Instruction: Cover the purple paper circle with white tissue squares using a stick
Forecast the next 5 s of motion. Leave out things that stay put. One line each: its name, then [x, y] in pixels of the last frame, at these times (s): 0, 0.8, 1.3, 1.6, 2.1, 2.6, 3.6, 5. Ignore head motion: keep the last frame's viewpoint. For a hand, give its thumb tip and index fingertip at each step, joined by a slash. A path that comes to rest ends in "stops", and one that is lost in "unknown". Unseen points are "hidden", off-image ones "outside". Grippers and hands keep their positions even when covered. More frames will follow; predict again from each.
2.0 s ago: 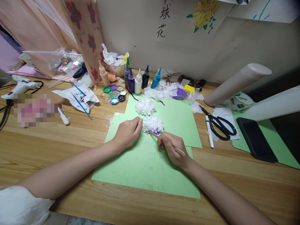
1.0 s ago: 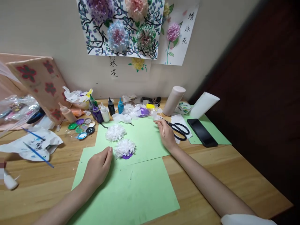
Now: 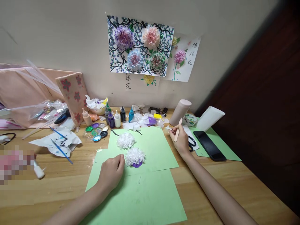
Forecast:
wooden craft stick: [178, 131] [147, 120] [161, 133] [158, 129] [158, 142] [149, 161] [152, 169] [147, 174]
bunch of white tissue pieces: [137, 123] [141, 120] [148, 131] stops
small white tissue square: hidden hidden hidden hidden [139, 141] [136, 167] [136, 171] [133, 163]
left hand: [123, 156]/[120, 169] [124, 159]/[124, 171] [123, 154]/[119, 168] [124, 154]/[120, 167] [122, 153]/[127, 158] [133, 172]/[133, 169] [133, 171]/[133, 172] [127, 158]/[126, 163]
right hand: [169, 131]/[172, 131] [144, 122]/[145, 119] [154, 136]/[157, 132] [152, 131]/[155, 131] [144, 142]/[153, 141] [140, 166]/[146, 165] [148, 166]/[148, 175] [142, 168]/[143, 175]

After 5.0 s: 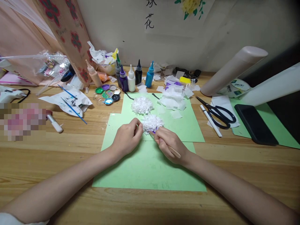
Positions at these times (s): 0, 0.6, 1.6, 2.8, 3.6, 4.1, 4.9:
wooden craft stick: [166, 145] [166, 149] [187, 119] [166, 129] [172, 143] [173, 133] [173, 133]
small white tissue square: [176, 114] [176, 114] [178, 114] [153, 133] [149, 132] hidden hidden
left hand: [141, 126]/[141, 130] [141, 125]/[139, 131] [141, 126]/[139, 133] [145, 137]/[151, 133] [141, 130]/[144, 131] [139, 128]/[140, 132] [139, 129]/[140, 133]
right hand: [161, 138]/[162, 146] [161, 142]/[162, 150] [179, 120]/[178, 120] [157, 129]/[160, 131] [166, 135]/[164, 148] [165, 121]/[164, 139] [162, 124]/[165, 139]

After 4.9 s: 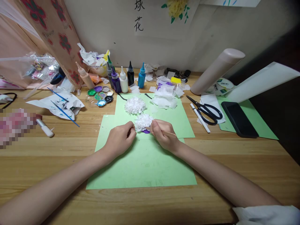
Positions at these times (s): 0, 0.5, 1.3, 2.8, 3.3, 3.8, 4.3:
wooden craft stick: [164, 131] [165, 113] [160, 116] [168, 126] [164, 125] [179, 115] [171, 111]
small white tissue square: [154, 109] [154, 108] [154, 111] [152, 124] hidden hidden hidden
right hand: [153, 124]/[157, 137] [158, 114]/[160, 112] [159, 114]/[158, 118] [152, 122]/[163, 135] [152, 117]/[163, 133] [167, 103]/[173, 123] [166, 107]/[165, 110]

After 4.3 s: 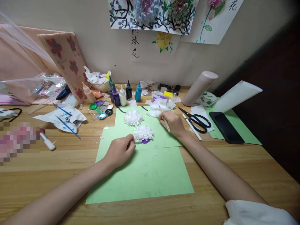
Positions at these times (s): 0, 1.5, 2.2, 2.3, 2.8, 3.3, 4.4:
wooden craft stick: [165, 121] [164, 135] [172, 143] [172, 143] [172, 134] [172, 137] [172, 139]
small white tissue square: [157, 114] [153, 135] [152, 139] [152, 138] hidden hidden hidden
left hand: [131, 142]/[132, 146] [148, 146]/[153, 140] [149, 151]/[154, 144] [151, 154]/[155, 148] stops
right hand: [162, 118]/[161, 120] [158, 137]/[159, 137] [166, 137]/[165, 148] [167, 136]/[166, 148] [167, 125]/[166, 139] [168, 129]/[167, 143] [166, 132]/[166, 145]

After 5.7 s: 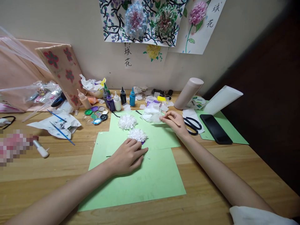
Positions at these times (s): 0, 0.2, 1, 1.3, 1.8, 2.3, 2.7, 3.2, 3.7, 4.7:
wooden craft stick: [172, 121] [172, 122] [171, 127] [171, 126] [174, 124] [163, 141] [156, 142] [154, 142] [165, 152] [164, 146]
small white tissue square: [158, 119] [160, 119] [158, 126] [159, 124] [162, 121] [150, 146] [144, 141] [145, 142] [145, 141] hidden
left hand: [143, 157]/[149, 151] [143, 156]/[149, 151] [139, 151]/[146, 143] [138, 149]/[146, 140] [138, 149]/[146, 141] [138, 149]/[144, 141] [138, 147]/[142, 141] [139, 149]/[145, 143] [138, 147]/[144, 139] [140, 152]/[143, 150]
right hand: [162, 118]/[165, 118] [165, 120]/[167, 120] [163, 124]/[165, 125] [165, 124]/[166, 124] [168, 122]/[169, 121] [154, 142]/[156, 143] [149, 141]/[149, 141] [148, 140]/[148, 141] [160, 146]/[158, 154] [156, 136]/[157, 150]

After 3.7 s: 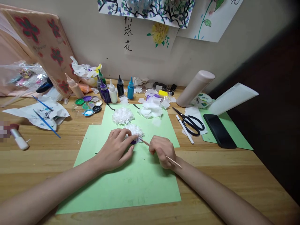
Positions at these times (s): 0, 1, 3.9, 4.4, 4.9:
wooden craft stick: [161, 154] [160, 146] [157, 130] stops
black smartphone: [219, 131] [219, 131] [214, 127] [215, 128] [217, 131]
left hand: [131, 146]/[139, 137] [133, 151]/[137, 149] unknown
right hand: [157, 147]/[153, 156] [153, 135]/[152, 150] [209, 134]/[222, 128] [210, 134]/[222, 128] [206, 127]/[207, 117]

